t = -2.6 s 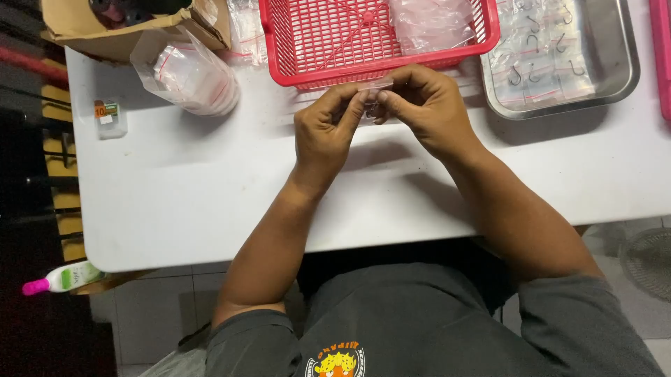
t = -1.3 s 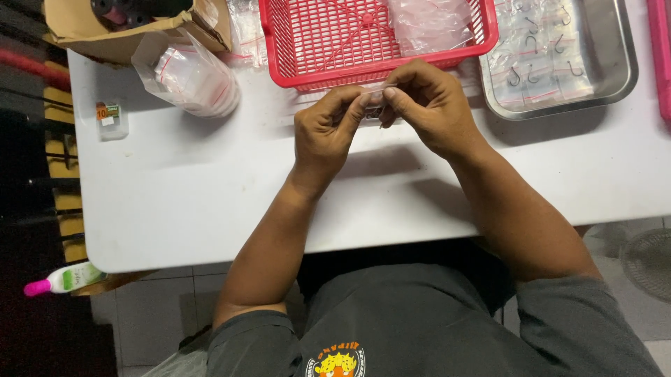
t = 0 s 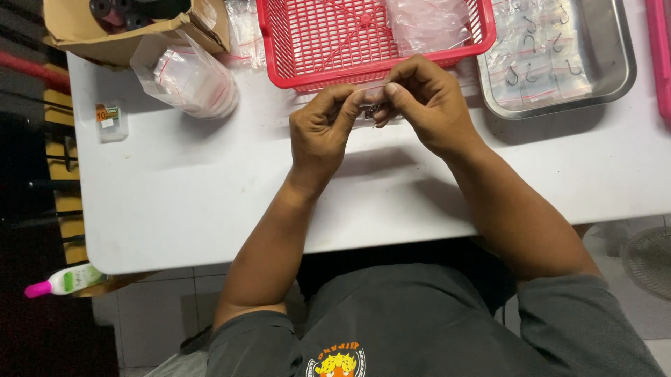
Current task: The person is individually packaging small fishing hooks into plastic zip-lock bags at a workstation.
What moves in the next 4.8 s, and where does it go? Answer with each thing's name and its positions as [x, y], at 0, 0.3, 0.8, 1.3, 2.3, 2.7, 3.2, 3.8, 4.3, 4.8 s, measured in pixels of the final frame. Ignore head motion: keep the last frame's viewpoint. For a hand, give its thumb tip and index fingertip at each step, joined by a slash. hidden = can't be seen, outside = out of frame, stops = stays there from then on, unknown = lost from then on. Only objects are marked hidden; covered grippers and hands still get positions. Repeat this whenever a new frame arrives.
small zip-lock bag with a fishing hook: [373, 103] [367, 92] [377, 90] [370, 99] [371, 100] stops
right hand: [388, 88]/[388, 88] [380, 98]/[376, 88] [389, 84]/[384, 80] [381, 89]/[376, 88] [373, 98]/[375, 91] [371, 103]/[377, 86] [370, 103]/[371, 97] [374, 99]/[370, 93] [374, 100]/[371, 93] [376, 102]/[382, 101]

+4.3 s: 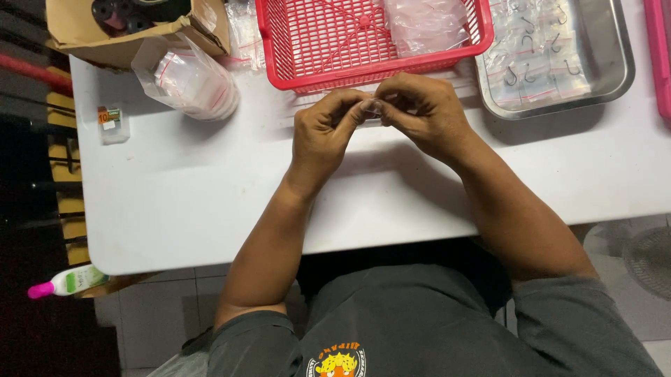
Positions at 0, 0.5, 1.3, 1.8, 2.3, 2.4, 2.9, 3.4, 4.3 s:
small zip-lock bag with a fishing hook: [372, 107] [373, 105] [374, 105] [373, 108] [371, 106] [372, 106] [370, 106] [370, 105] [384, 99]
left hand: [369, 100]/[374, 97] [366, 104]/[370, 98] [368, 105]/[370, 99] [372, 104]/[376, 96] [367, 101]/[372, 99] [367, 101]/[372, 99] [363, 103]/[368, 101] [362, 101]/[365, 98] [378, 116]/[375, 117]
right hand: [373, 101]/[371, 94] [375, 103]/[381, 102] [375, 104]/[382, 102] [377, 104]/[372, 98] [377, 102]/[371, 99] [377, 101]/[372, 96] [378, 102]/[382, 99] [381, 100]/[384, 97] [393, 85]/[398, 75]

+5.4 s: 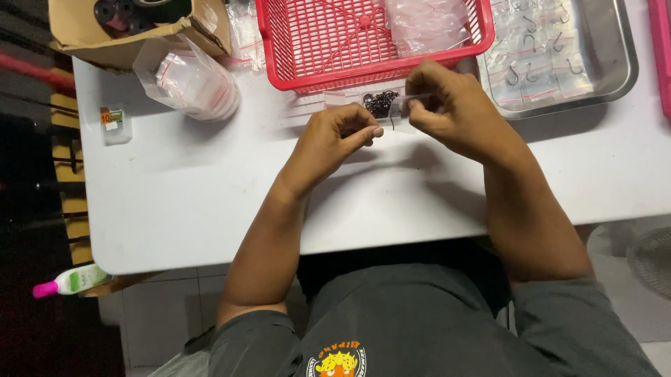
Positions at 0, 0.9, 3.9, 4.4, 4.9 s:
small zip-lock bag with a fishing hook: [399, 110] [604, 57] [508, 14] [512, 13] [518, 18]
left hand: [381, 132]/[377, 135] [407, 151]/[403, 152] [406, 144]/[400, 145] stops
right hand: [411, 107]/[411, 99] [587, 71]/[591, 65] [522, 1]/outside [521, 2]/outside unknown

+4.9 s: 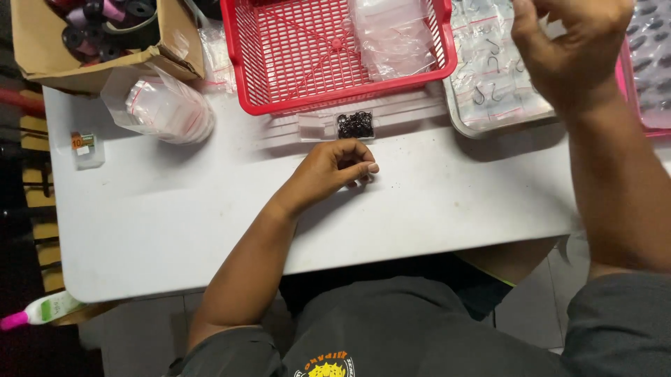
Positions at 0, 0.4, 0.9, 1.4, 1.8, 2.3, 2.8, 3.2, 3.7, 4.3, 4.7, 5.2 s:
small empty zip-lock bag: hidden hidden hidden hidden hidden [118, 94] [263, 136] [341, 158] [349, 150] [349, 130] [348, 142] [351, 140]
left hand: [376, 168]/[372, 169] [372, 171]/[370, 172] [363, 180]/[357, 186] [126, 89]/[115, 92] [147, 95]/[134, 98] [109, 81]/[103, 83] [257, 127]/[253, 130] [354, 149]/[344, 150] [355, 147]/[347, 122] [347, 144]/[341, 130] [355, 154]/[348, 135] [345, 142]/[341, 133]

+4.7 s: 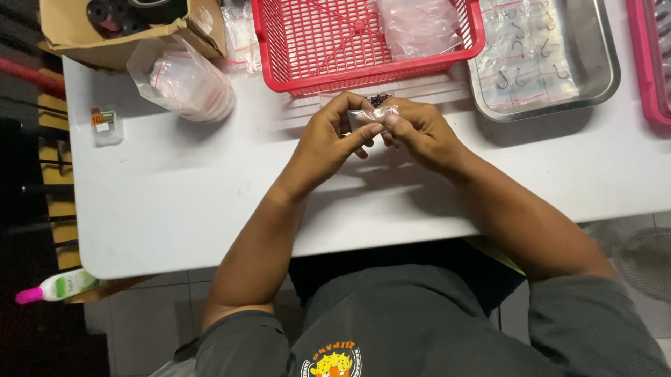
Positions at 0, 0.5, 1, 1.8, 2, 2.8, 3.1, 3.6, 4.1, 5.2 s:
small empty zip-lock bag: [374, 115] [378, 113] [378, 115] [378, 109] [379, 109] [367, 106] [369, 109] [367, 114] [353, 109] [346, 111]
left hand: [381, 128]/[374, 109] [372, 115]/[367, 107] [363, 106]/[359, 112] [360, 100]/[360, 109] [365, 110]/[359, 115] [352, 97]/[343, 92] [388, 134]/[371, 85] [384, 129]/[375, 99] [374, 121]/[358, 92] [364, 121]/[354, 96]
right hand: [383, 115]/[391, 148] [387, 115]/[391, 142] [386, 118]/[392, 144] [381, 125]/[366, 120] [379, 126]/[365, 118] [384, 116]/[376, 113] [380, 117]/[373, 118] [379, 120]/[370, 125] [438, 73]/[416, 95] [401, 103]/[397, 97]

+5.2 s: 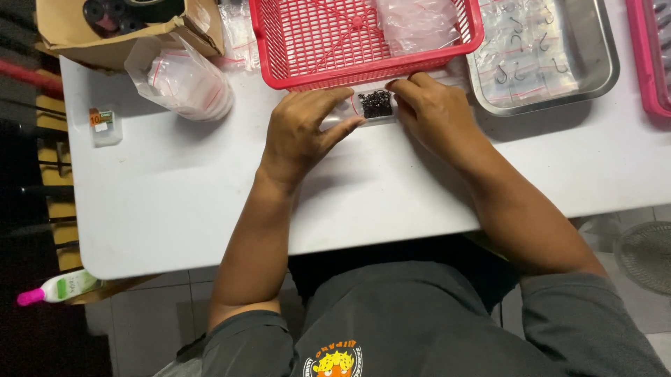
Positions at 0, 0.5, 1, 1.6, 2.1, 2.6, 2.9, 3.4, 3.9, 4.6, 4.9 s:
right hand: [399, 100]/[395, 94] [391, 103]/[387, 92] [386, 120]/[386, 105] [386, 111]/[387, 99] [384, 99]/[383, 91] [383, 103]/[381, 93] [385, 106]/[374, 93] [388, 105]/[382, 96] [373, 101]/[382, 99] [378, 101]/[379, 94] [385, 94]/[385, 92]

